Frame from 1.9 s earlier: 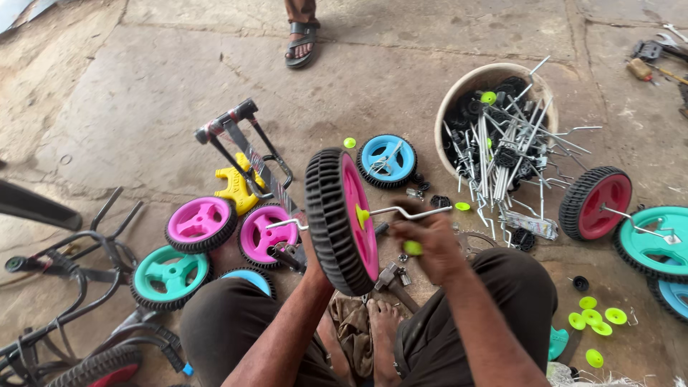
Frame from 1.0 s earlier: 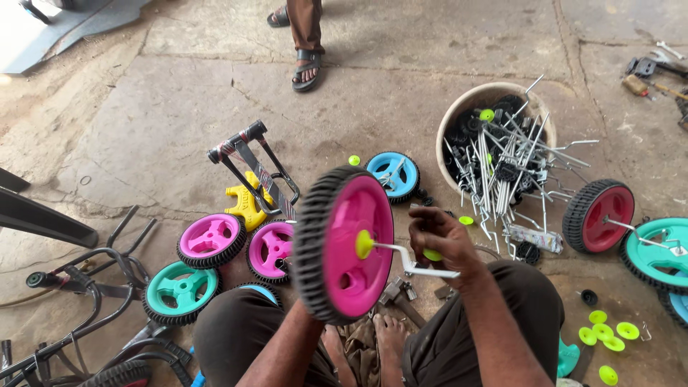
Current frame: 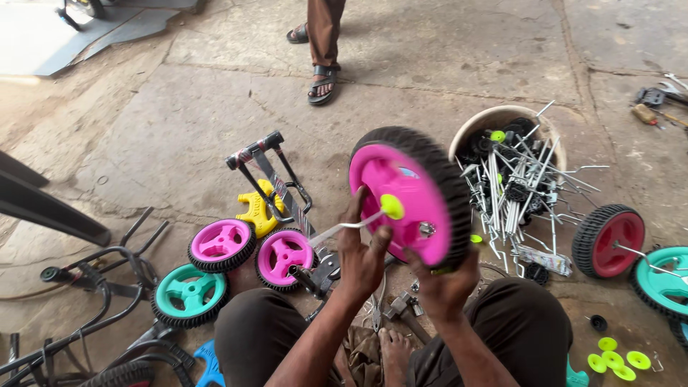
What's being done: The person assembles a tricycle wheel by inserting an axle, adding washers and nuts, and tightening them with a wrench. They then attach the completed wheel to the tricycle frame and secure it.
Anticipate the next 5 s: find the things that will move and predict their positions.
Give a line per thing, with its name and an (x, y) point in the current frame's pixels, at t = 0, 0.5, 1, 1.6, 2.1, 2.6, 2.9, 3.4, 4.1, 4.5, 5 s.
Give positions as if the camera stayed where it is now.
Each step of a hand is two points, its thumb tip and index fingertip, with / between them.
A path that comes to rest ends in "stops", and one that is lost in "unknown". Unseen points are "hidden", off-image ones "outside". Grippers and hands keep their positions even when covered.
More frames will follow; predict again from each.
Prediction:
pink wheel with black tyre and bent crank axle: (410, 199) (351, 217) (359, 226) (356, 227) (363, 227) (372, 230) (362, 233) (352, 230) (354, 231) (350, 229) (325, 243)
neon green plastic hub bushing: (391, 206) hidden hidden hidden hidden hidden hidden hidden hidden (327, 234) (309, 250)
neon green plastic hub bushing: (460, 244) (471, 233) (473, 216) (447, 219) (440, 222) (423, 221) (416, 230) (393, 227) (378, 227) (357, 232) (338, 236)
left hand: (384, 234)/(362, 199) (366, 243)/(359, 226) (370, 243)/(366, 238) (366, 242)/(362, 238) (352, 229)/(357, 219) (344, 229)/(350, 213) (364, 239)/(367, 234) (351, 237)/(356, 225) (349, 237)/(356, 233) (307, 228)/(317, 214) (267, 264)/(269, 258)
right hand: (410, 254)/(446, 230) (474, 231)/(471, 220) (472, 227)/(485, 206) (451, 229)/(459, 208) (441, 234)/(443, 225) (431, 230)/(427, 221) (420, 240)/(425, 226) (395, 234)/(389, 215) (383, 238)/(382, 225) (377, 224)/(369, 219) (343, 228)/(338, 228)

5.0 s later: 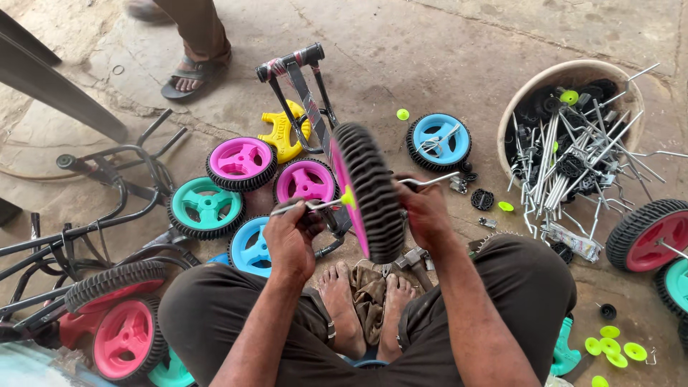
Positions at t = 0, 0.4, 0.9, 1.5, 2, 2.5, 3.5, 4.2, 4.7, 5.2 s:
pink wheel with black tyre and bent crank axle: (367, 193) (349, 195) (357, 186) (344, 181) (353, 189) (342, 168) (344, 172) (360, 192) (358, 190) (354, 185)
neon green plastic hub bushing: (384, 190) (366, 189) (364, 184) (361, 178) (369, 182) (363, 164) (365, 165) (383, 187) (381, 185) (375, 179)
small silver metal clamp: hidden hidden hidden hidden (465, 184) (465, 184) (472, 163) (490, 159) (465, 162) (448, 153)
left hand: (299, 204)/(301, 197) (293, 206)/(297, 201) (298, 205)/(300, 203) (310, 191)/(309, 182) (337, 186)/(344, 175) (329, 179)/(337, 173) (335, 176)/(340, 178) (353, 192)/(352, 190) (351, 193)/(352, 192) (347, 187)/(349, 188)
right hand: (391, 182)/(385, 180) (384, 175)/(382, 171) (387, 170)/(384, 163) (374, 174)/(374, 167) (389, 163)/(384, 158) (469, 167)/(480, 161) (483, 155)/(476, 158) (512, 160)/(511, 143) (484, 157)/(477, 144) (463, 164)/(454, 157)

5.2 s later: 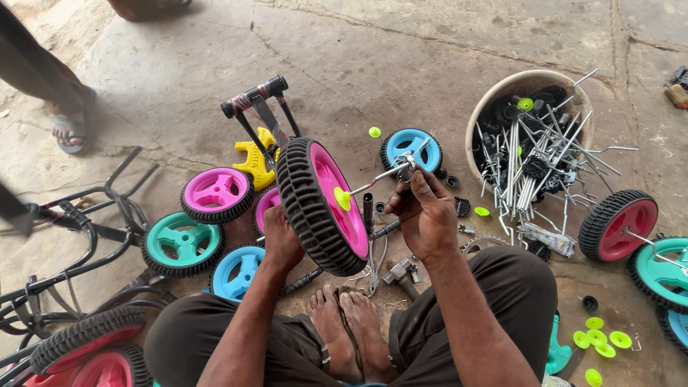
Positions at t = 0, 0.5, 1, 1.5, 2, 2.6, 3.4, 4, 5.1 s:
pink wheel with black tyre and bent crank axle: (323, 206) (328, 207) (332, 213) (393, 193) (659, 283) outside outside (601, 346) (607, 346)
neon green plastic hub bushing: hidden hidden hidden hidden (613, 275) (618, 385) (595, 382) hidden (588, 351)
neon green plastic hub bushing: (342, 198) (348, 199) (357, 208) (421, 186) hidden hidden hidden (628, 365) hidden
small silver metal clamp: (405, 167) (407, 173) (397, 198) (484, 168) outside outside outside hidden hidden
left hand: (316, 209)/(318, 209) (324, 213)/(323, 209) (325, 219)/(326, 216) (383, 208)/(378, 213) (611, 292)/(600, 275) outside/(600, 376) outside/(583, 377) (586, 348)/(581, 352) (588, 363)/(582, 362)
right hand: (419, 176)/(411, 170) (398, 189)/(395, 177) (410, 207)/(393, 194) (484, 186)/(477, 169) outside outside outside outside outside

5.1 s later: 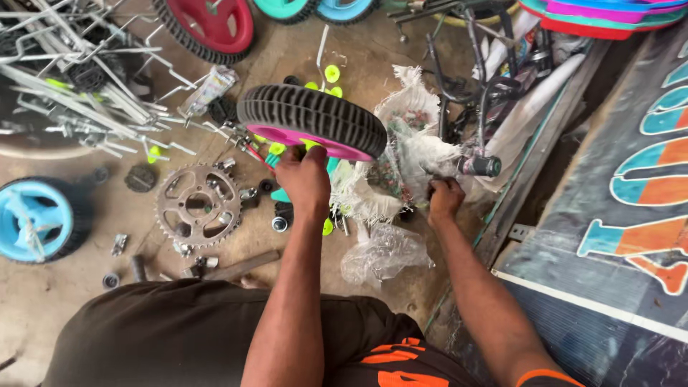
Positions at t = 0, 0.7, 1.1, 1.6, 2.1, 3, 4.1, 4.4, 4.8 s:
pink wheel with black tyre and bent crank axle: (312, 124) (338, 132) (340, 135) (342, 135) (342, 131) outside outside outside outside
neon green plastic hub bushing: (311, 144) (331, 150) (333, 153) (334, 153) (333, 148) hidden hidden hidden hidden
clear plastic bag of small parts: (414, 188) (392, 199) (397, 199) (393, 199) (402, 195) hidden hidden hidden hidden
left hand: (319, 152)/(319, 153) (336, 156)/(332, 159) (338, 157)/(335, 160) (340, 158)/(335, 160) (341, 157)/(334, 160) outside outside outside outside
right hand: (436, 183)/(433, 182) (411, 192)/(418, 182) (411, 186)/(414, 183) (402, 188)/(402, 183) (412, 200)/(413, 197) (106, 225)/(95, 212) (54, 288)/(47, 281) (82, 322)/(69, 311) outside

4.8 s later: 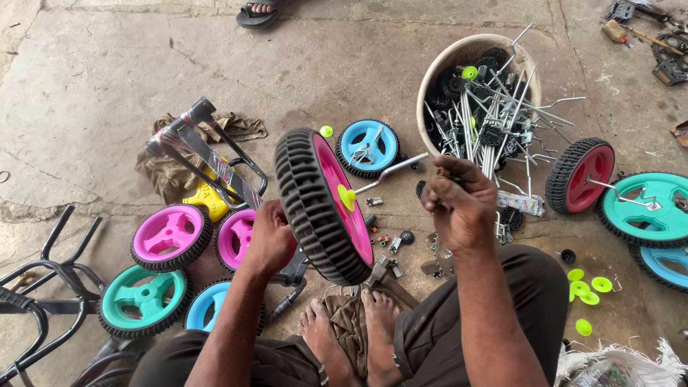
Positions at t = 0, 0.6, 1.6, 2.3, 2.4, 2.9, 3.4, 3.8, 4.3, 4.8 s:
pink wheel with black tyre and bent crank axle: (324, 206) (337, 216) (343, 217) (341, 219) (339, 213) (324, 207) (328, 208) (329, 211) (328, 211) (323, 209)
neon green plastic hub bushing: (346, 197) (361, 208) (365, 209) (362, 209) (359, 202) (347, 199) (350, 201) (350, 203) (349, 203) (345, 200)
small silver metal clamp: hidden hidden hidden hidden hidden (435, 191) (442, 160) (440, 162) (431, 168) (424, 166)
small reddish-brown spacer sleeve: (442, 172) (458, 180) hidden (374, 208) (372, 201) (360, 197) (362, 199) (363, 201) (362, 200) (355, 197)
left hand: (315, 216)/(322, 211) (327, 224)/(333, 219) (333, 224)/(335, 224) (331, 222)/(335, 219) (330, 221)/(329, 210) (316, 215)/(318, 206) (316, 213)/(322, 210) (319, 217)/(323, 211) (323, 220)/(325, 218) (327, 226)/(320, 212)
right hand: (438, 182)/(436, 167) (443, 188)/(437, 171) (426, 193)/(417, 183) (369, 217)/(364, 201) (365, 214)/(361, 196) (430, 169)/(425, 159) (439, 173)/(442, 151) (446, 176)/(441, 151) (434, 182)/(437, 157) (423, 178)/(424, 161)

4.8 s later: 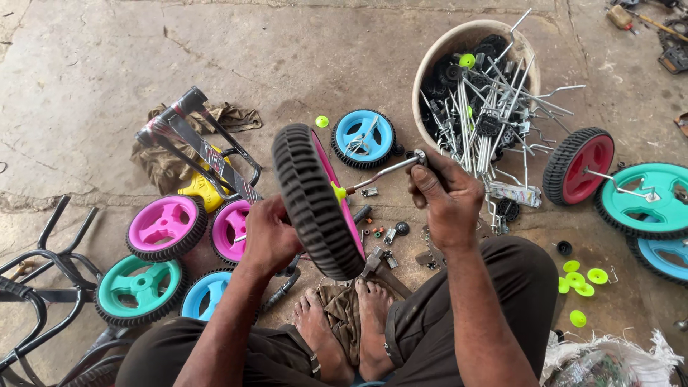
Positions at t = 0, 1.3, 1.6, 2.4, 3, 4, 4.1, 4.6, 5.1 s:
pink wheel with black tyre and bent crank axle: (318, 202) (340, 246) (341, 236) (347, 230) (344, 244) (332, 218) (330, 220) (336, 233) (326, 215)
neon green plastic hub bushing: (340, 193) (366, 245) (367, 235) hidden hidden (353, 208) (354, 211) (361, 229) (352, 207)
small silver metal clamp: (419, 158) (407, 235) (415, 222) (398, 224) hidden (391, 181) (392, 187) (400, 218) (392, 201)
small reddish-brown spacer sleeve: (350, 190) (380, 247) (380, 237) hidden hidden (366, 203) (368, 208) (374, 229) (362, 207)
left hand: (322, 219)/(315, 205) (355, 251)/(352, 235) (360, 258)/(340, 228) (336, 245)/(314, 231) (341, 246)/(318, 237) (343, 214)/(325, 217) (342, 217)/(322, 220) (352, 241)/(341, 219) (356, 227)/(323, 207)
right hand: (418, 171)/(419, 153) (418, 234)/(403, 217) (423, 227)/(394, 210) (399, 247)/(386, 216) (403, 265)/(394, 236) (405, 190)/(394, 171) (414, 193)/(396, 178) (416, 219)/(396, 205) (401, 216)/(397, 196)

